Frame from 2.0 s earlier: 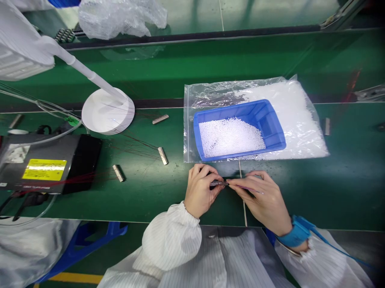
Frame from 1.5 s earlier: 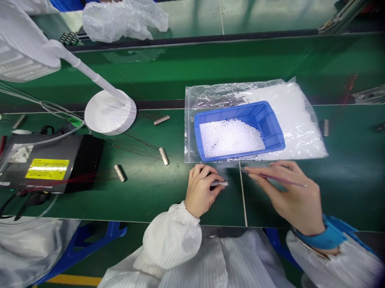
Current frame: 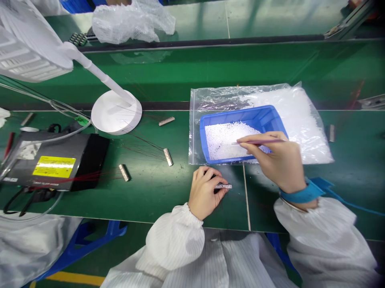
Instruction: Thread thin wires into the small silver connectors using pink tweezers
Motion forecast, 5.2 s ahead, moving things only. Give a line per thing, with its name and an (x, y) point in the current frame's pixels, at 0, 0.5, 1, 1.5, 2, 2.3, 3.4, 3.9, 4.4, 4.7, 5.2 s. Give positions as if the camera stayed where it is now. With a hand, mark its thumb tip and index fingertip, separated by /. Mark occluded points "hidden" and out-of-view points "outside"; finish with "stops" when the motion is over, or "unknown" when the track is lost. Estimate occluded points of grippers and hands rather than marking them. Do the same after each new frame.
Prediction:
pink tweezers: (260, 142) (260, 188) (255, 190) (257, 190) (256, 191) (256, 190) (254, 192) (249, 191) (250, 191) (284, 190) (305, 165)
right hand: (244, 146)/(240, 143) (247, 188)/(241, 185) (243, 190)/(237, 185) (245, 190)/(239, 186) (243, 190)/(239, 185) (243, 190)/(239, 186) (242, 190)/(238, 186) (240, 191)/(236, 187) (242, 190)/(237, 186) (261, 189)/(256, 182) (270, 164)/(270, 154)

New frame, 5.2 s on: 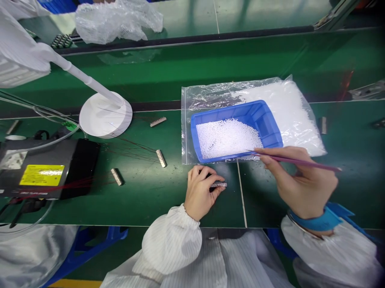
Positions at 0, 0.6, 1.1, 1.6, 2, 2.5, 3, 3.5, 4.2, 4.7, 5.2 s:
pink tweezers: (295, 161) (233, 137) (236, 137) (232, 138) (230, 137) (266, 155) (248, 183) (246, 186) (247, 185) (246, 185) (243, 188)
right hand: (261, 161)/(260, 151) (222, 142)/(222, 143) (224, 142)/(224, 143) (222, 143)/(222, 143) (220, 143)/(220, 144) (244, 158)/(237, 152) (237, 185)/(231, 182) stops

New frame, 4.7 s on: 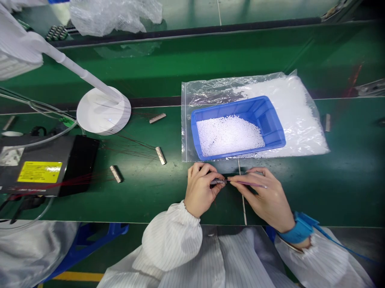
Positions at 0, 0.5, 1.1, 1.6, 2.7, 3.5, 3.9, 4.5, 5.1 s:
pink tweezers: (247, 183) (244, 186) (241, 137) (228, 135) (250, 185) (253, 185) (266, 186) (262, 195) (260, 195)
right hand: (235, 184)/(231, 180) (236, 185)/(232, 182) (228, 142)/(226, 141) (218, 141)/(220, 142) (238, 184)/(232, 181) (239, 185)/(234, 181) (249, 186)/(244, 181) (249, 193)/(244, 190) (247, 195)/(242, 190)

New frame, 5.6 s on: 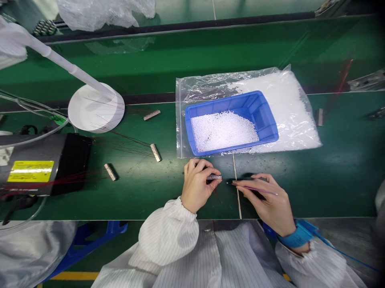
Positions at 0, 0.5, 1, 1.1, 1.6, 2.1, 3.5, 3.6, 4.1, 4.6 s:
pink tweezers: (253, 189) (258, 185) (253, 189) (252, 189) (258, 183) (245, 180) (240, 178) (240, 178) (240, 179) (263, 176)
right hand: (241, 189)/(236, 185) (244, 186)/(238, 182) (241, 189)/(235, 185) (241, 189)/(234, 185) (243, 183)/(237, 179) (233, 179)/(229, 178) (231, 179)/(227, 177) (230, 179)/(227, 177) (230, 179)/(226, 177) (244, 177)/(240, 172)

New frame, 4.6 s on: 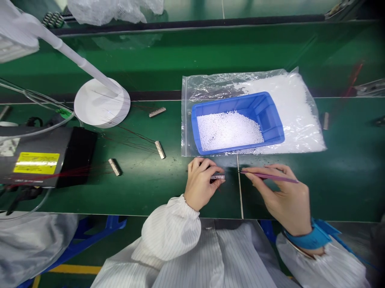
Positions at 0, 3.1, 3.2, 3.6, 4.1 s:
pink tweezers: (269, 177) hidden (276, 179) (280, 180) (365, 134)
small silver connector with thin wires: (218, 177) (134, 211) (140, 207) (201, 193) (272, 187)
left hand: (225, 180)/(224, 173) (129, 215)/(131, 211) (136, 212)/(138, 208) (190, 196)/(194, 194) (266, 186)/(266, 187)

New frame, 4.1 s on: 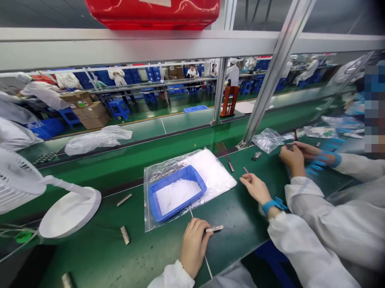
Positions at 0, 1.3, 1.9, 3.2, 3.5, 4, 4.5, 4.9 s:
pink tweezers: (247, 172) (272, 232) (192, 244) (182, 188) (181, 189) (180, 190) (180, 234) (180, 238)
small silver connector with thin wires: (215, 229) (235, 205) stops
small silver connector with thin wires: (231, 166) (253, 222) (179, 254) (173, 243) stops
left hand: (210, 230)/(212, 231) (206, 228)/(208, 223) (160, 264)/(164, 252) (174, 247)/(174, 241) (174, 248)/(174, 243) (175, 247)/(174, 244) (178, 249)/(175, 245) (178, 249)/(175, 246)
right hand: (242, 179)/(243, 179) (260, 238)/(265, 228) (195, 249)/(188, 236) (177, 193)/(178, 194) (175, 194)/(177, 194) (174, 195)/(176, 195) (175, 240)/(171, 239) (175, 242)/(172, 244)

